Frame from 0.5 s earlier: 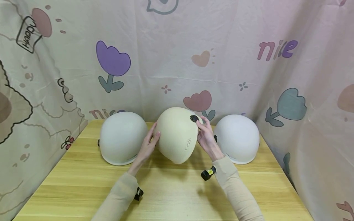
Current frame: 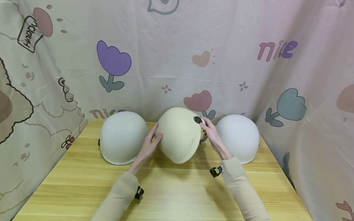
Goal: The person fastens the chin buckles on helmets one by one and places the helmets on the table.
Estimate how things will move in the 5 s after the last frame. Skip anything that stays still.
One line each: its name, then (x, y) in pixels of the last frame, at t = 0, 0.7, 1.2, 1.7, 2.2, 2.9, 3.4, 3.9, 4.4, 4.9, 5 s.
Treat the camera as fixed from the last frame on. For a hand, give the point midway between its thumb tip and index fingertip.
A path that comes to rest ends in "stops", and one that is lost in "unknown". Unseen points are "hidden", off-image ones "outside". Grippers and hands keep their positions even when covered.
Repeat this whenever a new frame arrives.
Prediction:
right hand: (198, 120) (197, 123) (196, 126) (195, 128) (195, 130) (191, 135) (190, 136) stops

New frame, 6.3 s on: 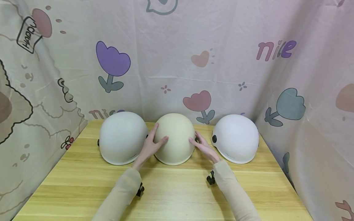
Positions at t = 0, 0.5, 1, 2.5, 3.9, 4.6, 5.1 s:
white helmet with black lining: (236, 139) (236, 139) (236, 139) (236, 139) (231, 143) (229, 148) (228, 149)
left hand: (158, 131) (159, 132) (161, 134) (199, 144) (202, 145) (205, 148) (204, 147)
right hand: (189, 135) (193, 134) (202, 129) (235, 129) (231, 129) (229, 133) (227, 134)

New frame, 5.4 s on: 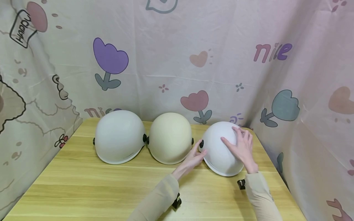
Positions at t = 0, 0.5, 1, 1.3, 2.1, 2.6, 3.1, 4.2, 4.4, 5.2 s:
white helmet with black lining: (225, 149) (224, 148) (222, 146) (221, 145) (220, 142) (222, 141) (223, 140) (229, 140) (229, 140) (226, 141)
left hand: (201, 146) (203, 145) (202, 142) (201, 139) (199, 134) (199, 132) (203, 131) (206, 132) (206, 133) (203, 139)
right hand: (225, 133) (227, 133) (226, 131) (225, 131) (227, 128) (228, 128) (229, 127) (234, 125) stops

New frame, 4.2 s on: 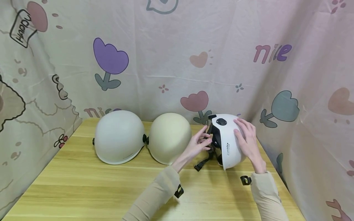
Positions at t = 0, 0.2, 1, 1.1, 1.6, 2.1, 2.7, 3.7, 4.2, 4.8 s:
left hand: (206, 132) (206, 133) (203, 140) (203, 141) (200, 143) (199, 145) (197, 144) (199, 140) stops
right hand: (234, 126) (236, 126) (236, 126) (237, 126) (238, 128) (241, 131) (244, 134) (245, 144) (244, 147) (241, 142)

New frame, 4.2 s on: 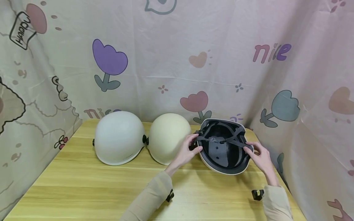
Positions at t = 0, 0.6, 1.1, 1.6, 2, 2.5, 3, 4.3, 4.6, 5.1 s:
right hand: (244, 147) (241, 142) (235, 138) (226, 136) (218, 138) (212, 140) (215, 141) (221, 140) (222, 136) (229, 137)

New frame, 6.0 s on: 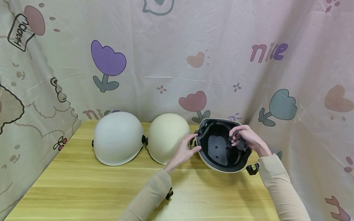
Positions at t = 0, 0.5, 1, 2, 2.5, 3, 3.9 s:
right hand: (232, 137) (225, 136) (224, 136) (228, 136) (224, 137) (224, 138) (223, 129)

